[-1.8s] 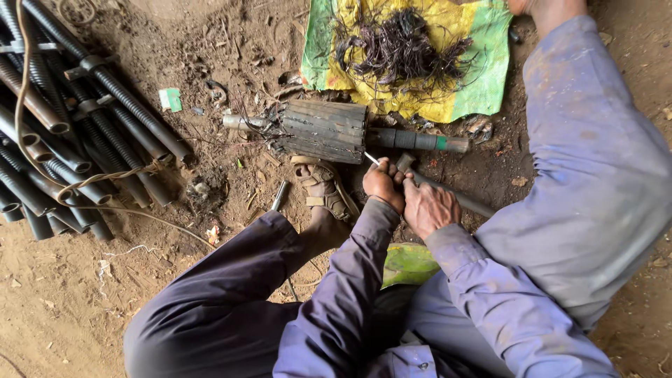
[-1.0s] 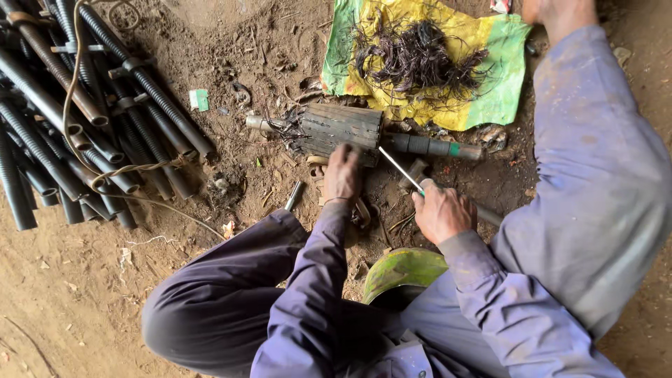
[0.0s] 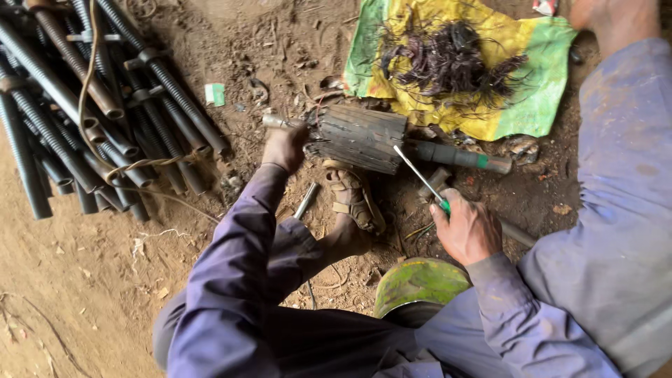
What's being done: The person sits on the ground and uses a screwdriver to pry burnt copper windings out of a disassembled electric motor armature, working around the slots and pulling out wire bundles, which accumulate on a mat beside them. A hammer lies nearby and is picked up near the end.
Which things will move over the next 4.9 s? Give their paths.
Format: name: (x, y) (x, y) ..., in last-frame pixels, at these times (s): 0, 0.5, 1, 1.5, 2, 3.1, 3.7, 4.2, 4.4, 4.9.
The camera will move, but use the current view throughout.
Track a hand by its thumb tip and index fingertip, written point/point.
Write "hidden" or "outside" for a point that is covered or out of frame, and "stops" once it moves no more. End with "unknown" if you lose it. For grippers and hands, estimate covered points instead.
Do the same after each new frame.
green-handled screwdriver: (433, 191) (432, 199) (436, 196) (431, 193) (443, 199) (423, 197) (434, 206) (435, 199) stops
left hand: (295, 134)/(306, 127) (360, 159)/(355, 150) (370, 168)/(370, 162) (283, 143)/(290, 142) (265, 132)/(272, 130) (400, 169)/(397, 173) (390, 156)/(385, 171) (360, 158)/(359, 166) (366, 159)/(362, 161) (368, 152)/(371, 154)
right hand: (434, 207)/(444, 195) (433, 210)/(442, 206) (436, 210)/(446, 203) (433, 207)/(442, 197) (442, 210)/(451, 202) (427, 201)/(416, 187) (437, 220)/(445, 211) (435, 214)/(445, 200) (429, 212)/(440, 199) (429, 213)/(439, 201)

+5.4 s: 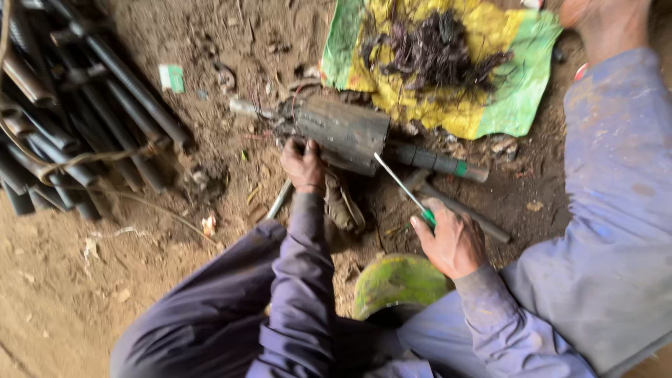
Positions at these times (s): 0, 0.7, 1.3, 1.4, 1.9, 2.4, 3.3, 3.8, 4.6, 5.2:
green-handled screwdriver: (416, 201) (415, 198) (425, 193) (424, 188) (411, 172) hidden hidden hidden hidden (398, 131)
left hand: (312, 137)/(311, 146) (337, 151)/(337, 143) (261, 115)/(263, 115) (265, 115)/(260, 106) (283, 171)/(283, 167) (306, 148)/(310, 135) (324, 137)/(327, 123) (339, 133)/(344, 119) (313, 169)/(316, 156) (305, 234)/(296, 171)
right hand: (415, 218)/(425, 203) (415, 216)/(425, 201) (427, 207)/(431, 191) (428, 201)/(430, 183) (415, 186)/(409, 165) (398, 159)/(394, 130) (396, 161)/(395, 138) (407, 140)/(404, 121) (405, 114)/(399, 114) (407, 129)/(402, 129)

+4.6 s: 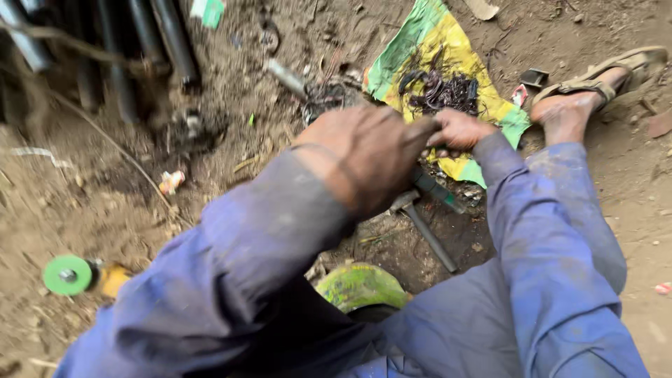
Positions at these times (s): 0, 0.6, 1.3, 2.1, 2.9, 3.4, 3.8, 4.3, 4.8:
green-handled screwdriver: hidden (398, 155) (369, 196) (391, 209) (386, 211) (374, 212) (361, 215) (354, 199) (373, 248)
left hand: (414, 145)/(407, 137) (365, 204)/(369, 146) (341, 175)/(349, 145) (338, 156)/(334, 144) (342, 156)/(338, 141) (342, 155)/(338, 142) (339, 161)/(336, 144) (328, 168)/(341, 149) (330, 169)/(334, 164)
right hand: (418, 141)/(409, 140) (408, 155)/(399, 154) (377, 208)/(371, 214) (398, 202)/(378, 210) (393, 206)/(374, 213) (383, 208)/(364, 214) (366, 225)/(353, 224) (356, 194)/(354, 189) (377, 260)/(366, 263)

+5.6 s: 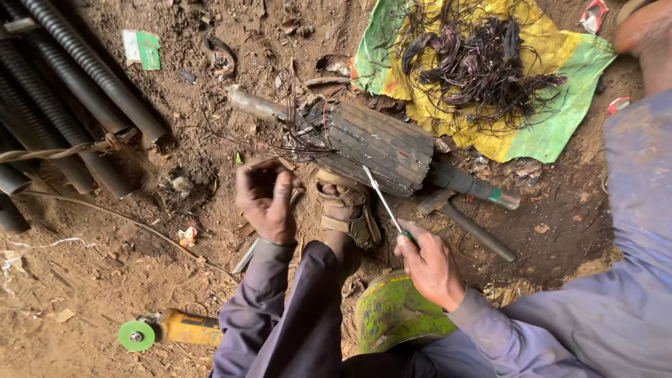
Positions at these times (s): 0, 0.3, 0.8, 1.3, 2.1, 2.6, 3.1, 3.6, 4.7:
green-handled screwdriver: (397, 225) (391, 223) (381, 220) (378, 220) (379, 220) (377, 220) (377, 218) (374, 207) (433, 236)
left hand: (283, 171)/(271, 162) (319, 172)/(310, 166) (346, 180)/(346, 160) (350, 178)/(349, 161) (348, 179)/(347, 162) (348, 180)/(346, 162) (347, 179)/(346, 161) (351, 179)/(357, 157) (252, 138)/(238, 119)
right hand: (401, 240)/(397, 220) (390, 234)/(393, 215) (383, 233)/(382, 218) (382, 238)/(381, 222) (379, 236)/(383, 221) (378, 237)/(382, 221) (374, 229)/(381, 213) (371, 210)/(373, 199) (434, 246)/(437, 234)

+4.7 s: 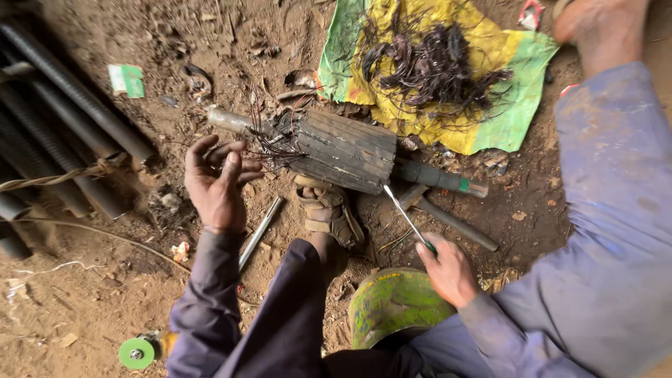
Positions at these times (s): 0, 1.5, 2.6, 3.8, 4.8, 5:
green-handled screwdriver: (417, 232) (400, 197) (412, 190) (405, 210) (397, 212) (371, 201)
left hand: (232, 151)/(219, 135) (398, 172)/(401, 172) (303, 155)/(307, 161) (392, 178)/(397, 172) (378, 171)/(381, 174) (337, 166)/(341, 166)
right hand: (418, 242)/(422, 230) (420, 217)/(407, 196) (412, 210)/(415, 190) (408, 225)/(408, 207) (408, 223)/(400, 198) (387, 217)/(383, 195)

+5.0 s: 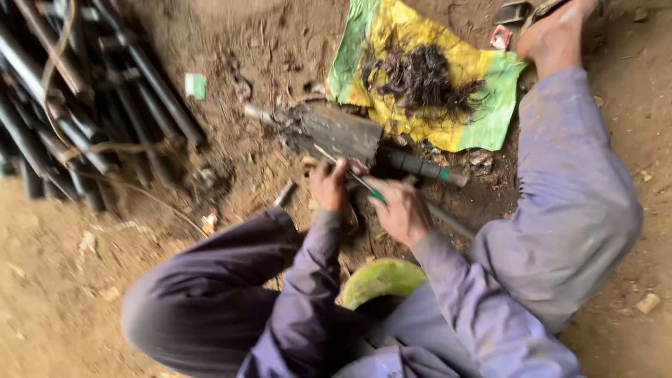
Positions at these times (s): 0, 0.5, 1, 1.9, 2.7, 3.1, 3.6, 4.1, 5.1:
green-handled screwdriver: (362, 183) (417, 176) (411, 174) (398, 199) (398, 199) (412, 198) (412, 191) (408, 194) (400, 200)
left hand: (339, 156)/(343, 158) (360, 153)/(366, 164) (265, 138)/(260, 150) (381, 169)/(387, 170) (366, 165)/(359, 181) (354, 168)/(353, 179) (262, 137)/(272, 150) (303, 133)/(308, 156) (390, 180)/(391, 178)
right hand: (376, 198)/(373, 178) (415, 195)/(420, 178) (411, 197)/(413, 181) (401, 209)/(400, 198) (399, 206)/(402, 200) (415, 210)/(419, 205) (414, 204)/(420, 193) (412, 206)/(416, 199) (402, 211)/(404, 203)

